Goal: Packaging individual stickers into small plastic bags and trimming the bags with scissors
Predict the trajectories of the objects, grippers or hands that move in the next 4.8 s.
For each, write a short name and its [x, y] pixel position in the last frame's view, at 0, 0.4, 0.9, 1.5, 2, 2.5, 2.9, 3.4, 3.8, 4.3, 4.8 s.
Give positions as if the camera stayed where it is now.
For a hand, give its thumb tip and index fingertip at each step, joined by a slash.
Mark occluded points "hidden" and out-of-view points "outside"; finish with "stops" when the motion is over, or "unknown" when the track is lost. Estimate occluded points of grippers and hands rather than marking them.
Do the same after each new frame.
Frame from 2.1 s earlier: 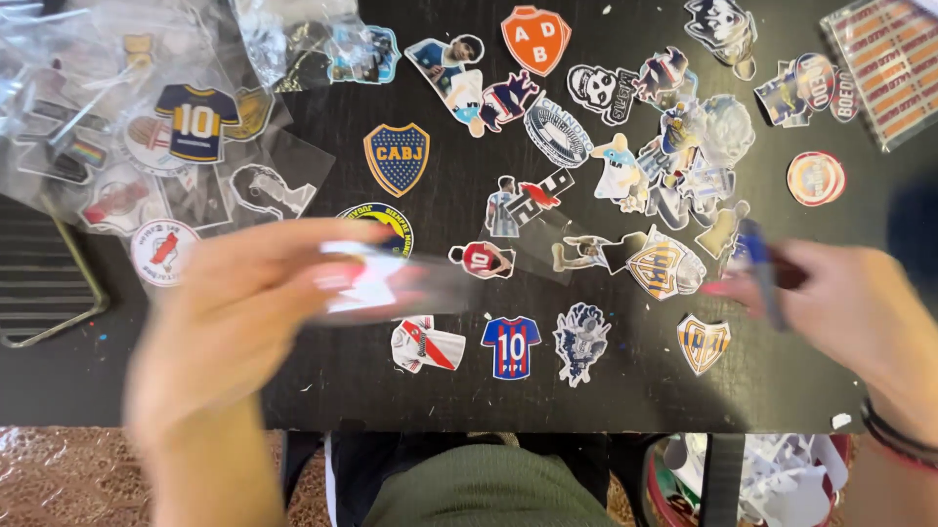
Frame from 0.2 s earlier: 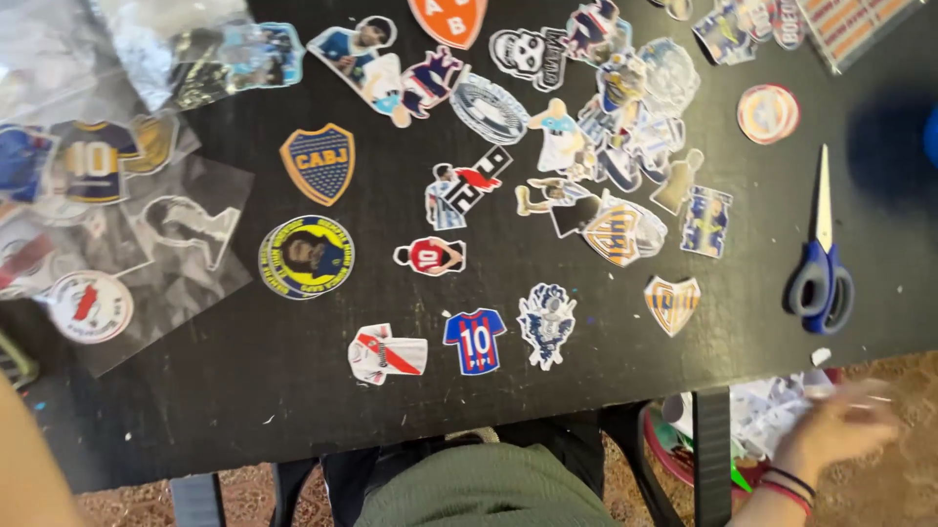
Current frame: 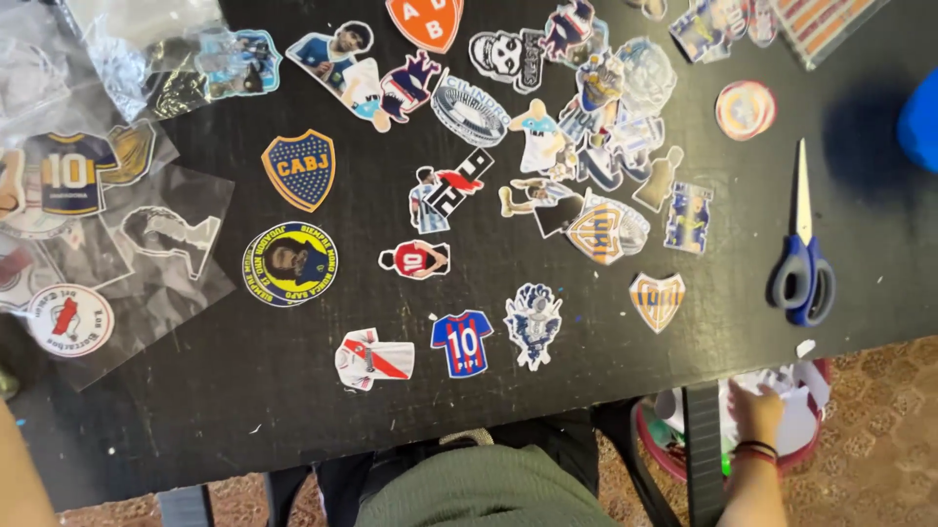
orange ADB shield sticker: [425, 21] [425, 21] [425, 21] [425, 21] [425, 21] [425, 21] [425, 21] [425, 21] [425, 21] [425, 21] [425, 46]
small clear plastic bag: hidden hidden hidden hidden hidden hidden hidden hidden outside [301, 317] [265, 413]
pack of clear plastic bags: [154, 37] [154, 37] [154, 37] [154, 37] [103, 20] [95, 21] [106, 28] [102, 28] [99, 31] stops
right hand: [735, 375]/[752, 379] [837, 397]/[844, 395] [825, 163]/[841, 158] [238, 160]/[185, 142] [87, 51]/[133, 71] [138, 72]/[162, 83] [148, 104]/[166, 105] [118, 45]/[143, 58] outside [394, 381]/[370, 366] [408, 77]/outside

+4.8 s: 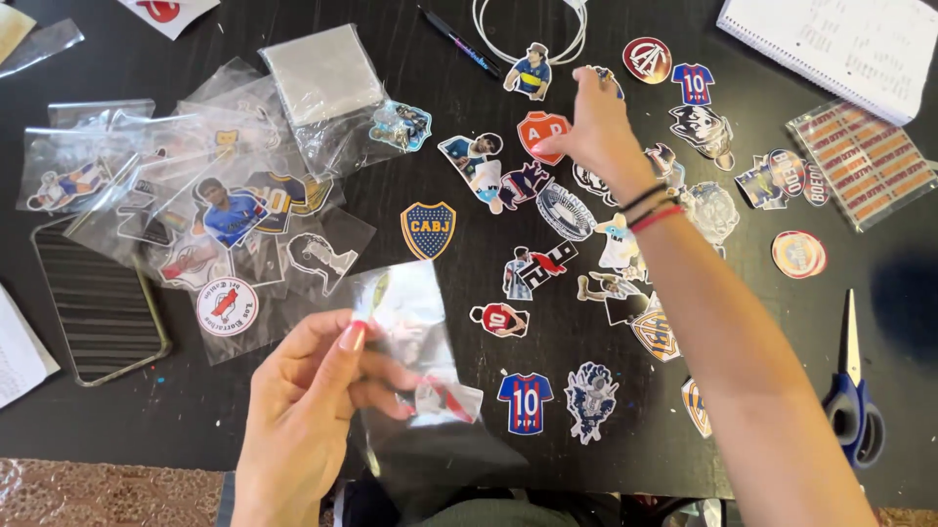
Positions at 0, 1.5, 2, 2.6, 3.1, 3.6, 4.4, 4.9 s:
orange ADB shield sticker: [544, 136] [564, 449] [561, 456] [553, 454] [652, 425] outside [562, 492] [572, 478]
small clear plastic bag: [410, 359] [535, 414] [527, 420] [535, 412] [617, 365] [559, 439] [562, 453] [552, 434]
left hand: [350, 332]/[370, 330] [534, 374]/[504, 354] [510, 380]/[492, 338] [513, 381]/[479, 343] [565, 454]/[559, 396] [501, 419]/[503, 414] [537, 434]/[529, 405] [544, 430]/[526, 365]
right hand: [533, 154]/[580, 72] [568, 443]/[559, 441] [568, 448]/[560, 442] [570, 444]/[567, 433] [682, 422]/[697, 401] [821, 523]/outside [565, 482]/[559, 480] [575, 470]/[567, 464]

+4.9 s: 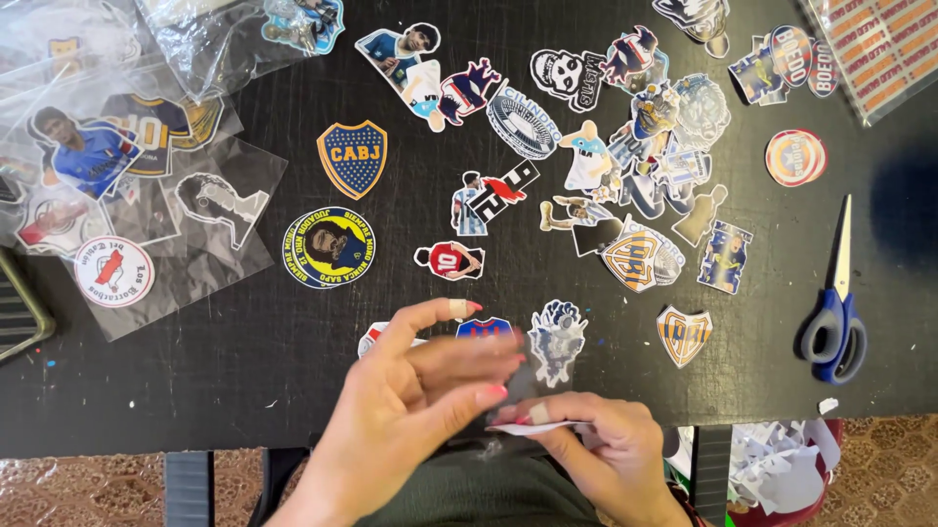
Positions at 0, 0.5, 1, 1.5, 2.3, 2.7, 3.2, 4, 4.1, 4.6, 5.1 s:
orange ADB shield sticker: [536, 427] [648, 338] [559, 352] [555, 359] [565, 383] [571, 397] [549, 352] [524, 331] [532, 327] [562, 302] [520, 360]
small clear plastic bag: [506, 395] [524, 375] [533, 359] [539, 354] [533, 364] [566, 395] [566, 338] [542, 321] [548, 320] [575, 296] [557, 329]
left hand: [492, 397]/[472, 321] [508, 366]/[478, 302] [522, 390]/[501, 321] [515, 398]/[507, 329] [493, 406]/[485, 338] [504, 429]/[485, 312] [514, 397]/[484, 299] [523, 358]/[500, 278] [515, 352]/[504, 295] [452, 342]/[462, 311] [481, 363]/[489, 294]
right hand: [535, 427]/[527, 421] [657, 350]/[673, 327] [561, 348]/[572, 335] [558, 359]/[562, 332] [516, 432]/[493, 368] [624, 417]/[575, 395] [616, 303]/[649, 233] [553, 291]/[609, 224] [572, 282]/[643, 224] [635, 252]/[712, 189] [618, 305]/[616, 301]

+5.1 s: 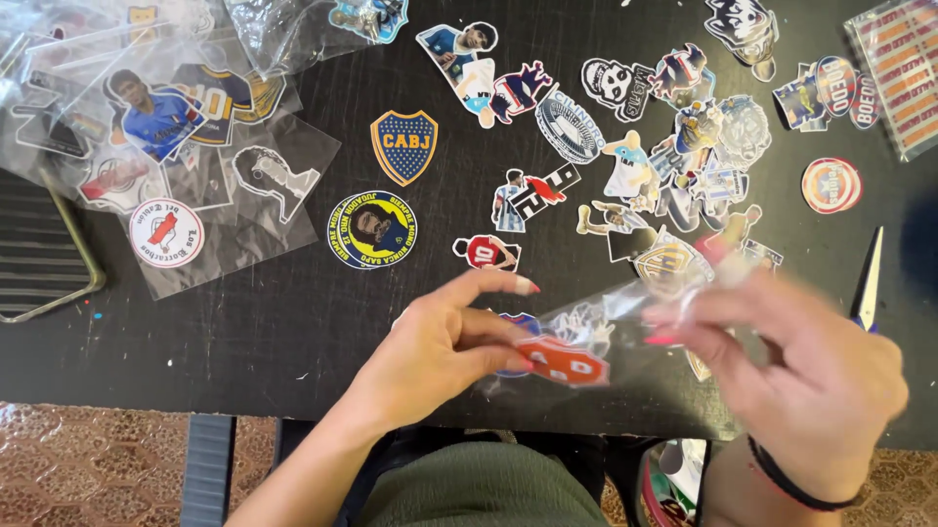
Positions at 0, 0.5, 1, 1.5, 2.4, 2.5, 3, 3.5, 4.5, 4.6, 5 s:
orange ADB shield sticker: [561, 362] [503, 408] [297, 353] [342, 333] hidden hidden hidden hidden [315, 332] stops
round yellow-and-navy stickers: [372, 230] [372, 230] [372, 230] [372, 230] [372, 230] [372, 230] [372, 230] [372, 230] [372, 230] [372, 230] [388, 208]
small clear plastic bag: [594, 337] [554, 362] [279, 331] [326, 295] [316, 310] stops
small clear plastic bag: hidden hidden hidden hidden hidden hidden hidden outside [266, 210] [253, 231] [281, 239]
pack of clear plastic bags: [290, 26] [290, 26] [290, 26] [290, 26] outside outside outside outside outside stops
left hand: [519, 362]/[532, 296] [511, 378]/[541, 343] [266, 293]/[298, 328] [320, 253]/[277, 247] [326, 240]/[311, 219] [327, 237]/[309, 213] [324, 228]/[312, 207] [331, 238]/[324, 213] [195, 191]/[178, 160] [171, 204]/[161, 168] [199, 223]/[203, 183]
right hand: [667, 316]/[665, 312] [671, 318]/[760, 206] [651, 280]/[666, 230] [586, 276]/[586, 226] [307, 44]/[290, 27] [307, 46]/[299, 39] [311, 33]/outside outside/[291, 5] [395, 168]/[378, 126] [393, 267]/[333, 164] [394, 222]/[365, 135]

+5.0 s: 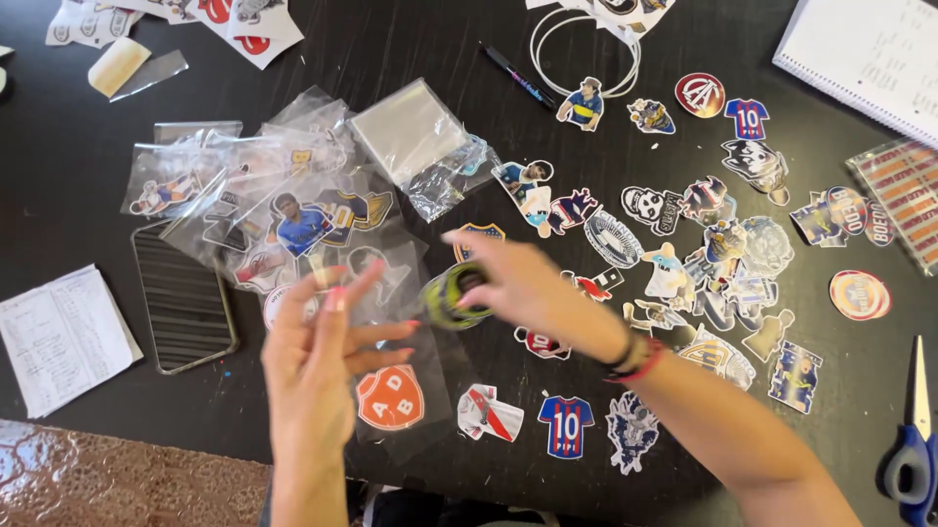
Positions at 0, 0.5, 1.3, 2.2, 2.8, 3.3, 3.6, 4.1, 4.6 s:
round yellow-and-navy stickers: [459, 296] [612, 349] [599, 367] [687, 300] [680, 305] [682, 312] [657, 313] [792, 268] [651, 432]
small clear plastic bag: [393, 315] [572, 309] [596, 309] [667, 263] [666, 258] [678, 258] [622, 269] [625, 291] [638, 418]
left hand: [342, 300]/[348, 273] [557, 290]/[556, 268] [600, 283]/[564, 263] [596, 304]/[585, 282] [567, 278]/[541, 279] [562, 271]/[562, 262] [562, 276]/[539, 268] [536, 246]/[535, 237] [639, 400]/[640, 361]
right hand: [463, 307]/[446, 240] [633, 346]/[621, 266] [612, 359]/[605, 299] [710, 304]/[725, 261] [706, 311]/[722, 271] [707, 317]/[723, 278] [679, 319]/[693, 272] [804, 285]/[848, 253] [642, 437]/[651, 424]

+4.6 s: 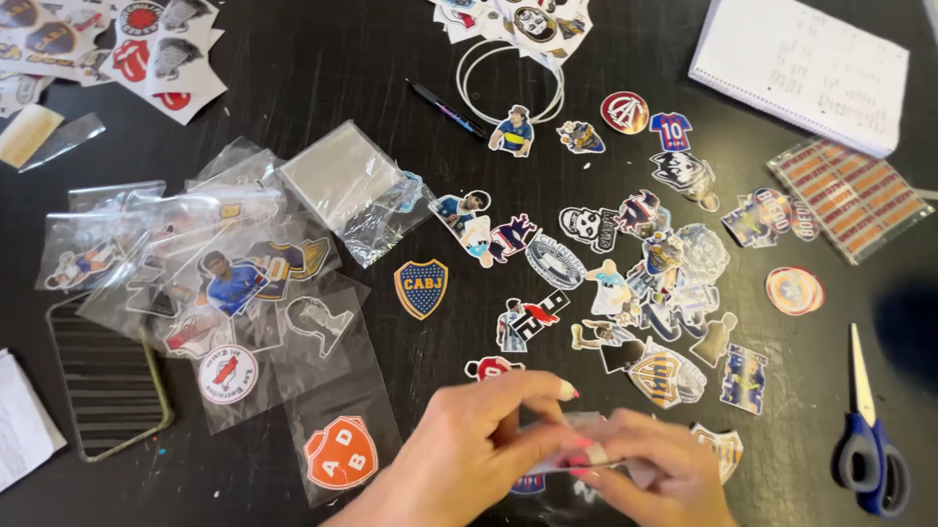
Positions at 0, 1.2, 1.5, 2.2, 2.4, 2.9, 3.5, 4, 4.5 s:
round yellow-and-navy stickers: [594, 467] [592, 470] [645, 396] [615, 371] [549, 399] [529, 416] [564, 439] [539, 445] [518, 449]
small clear plastic bag: [575, 457] [530, 428] [523, 383] [534, 404] [527, 413] [517, 438] [544, 416] [554, 414] [535, 406]
left hand: [570, 439]/[569, 399] [519, 424]/[509, 372] [524, 385]/[488, 325] [568, 415]/[531, 344] [571, 419]/[537, 333] [510, 377]/[479, 332] [553, 463]/[477, 326] [538, 455]/[523, 383] [497, 429]/[485, 391]
right hand: [584, 474]/[590, 460] [559, 468]/[562, 461] [678, 416]/[706, 390] [618, 380]/[631, 323] [576, 397]/[568, 361] [560, 412]/[557, 374] [604, 409]/[640, 318] [626, 412]/[599, 411] [593, 297]/[635, 186]

